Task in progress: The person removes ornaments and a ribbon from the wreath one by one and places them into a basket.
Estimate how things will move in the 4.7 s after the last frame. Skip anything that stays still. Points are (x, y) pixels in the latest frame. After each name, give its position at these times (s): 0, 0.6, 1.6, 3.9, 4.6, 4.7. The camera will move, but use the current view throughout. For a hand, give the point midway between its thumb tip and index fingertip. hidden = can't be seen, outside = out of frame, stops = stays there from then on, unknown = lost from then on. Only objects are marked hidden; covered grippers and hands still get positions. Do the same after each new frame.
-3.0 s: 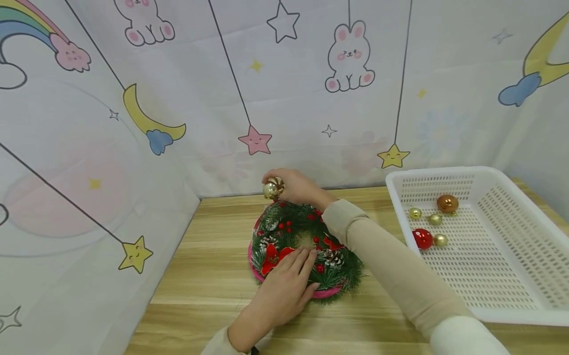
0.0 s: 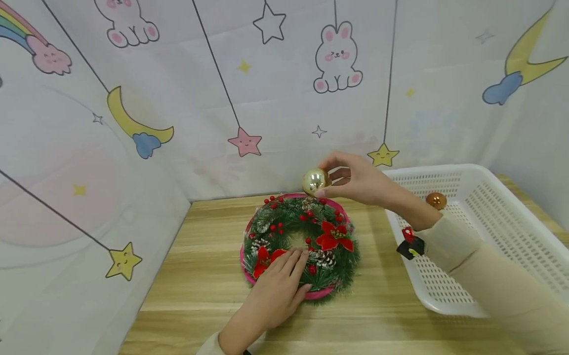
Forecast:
large pale gold ball ornament: (315, 181) (370, 183) (436, 194) hidden (466, 238) (466, 238)
right hand: (312, 184) (367, 184) (430, 194) unknown

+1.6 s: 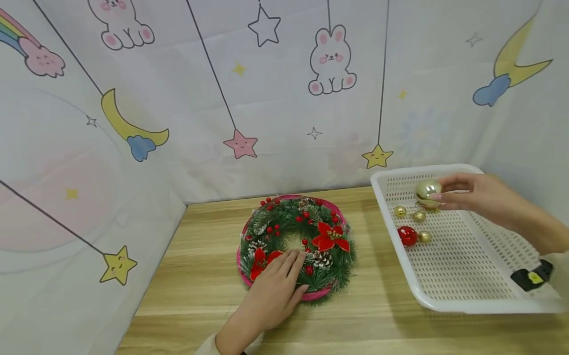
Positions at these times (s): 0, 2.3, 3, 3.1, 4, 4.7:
large pale gold ball ornament: (429, 193) hidden (462, 238) stops
pink ribbon: (313, 295) (313, 295) (313, 295) (313, 295) (313, 295) (298, 296)
left hand: (302, 267) (302, 267) (286, 255) (278, 248) (238, 223) (241, 232)

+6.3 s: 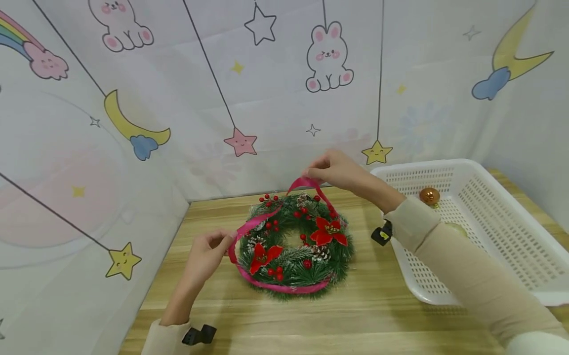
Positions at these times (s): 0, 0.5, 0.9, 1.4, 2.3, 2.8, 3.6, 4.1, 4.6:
pink ribbon: (283, 288) (277, 297) (279, 262) (302, 222) (363, 211) (381, 184) (439, 152) (444, 173) (438, 223)
left hand: (234, 235) (250, 245) (276, 227) (288, 184) (290, 259) stops
right hand: (298, 177) (316, 195) (307, 247) (309, 275) (364, 205) (389, 164) (439, 120) (435, 152) (427, 217)

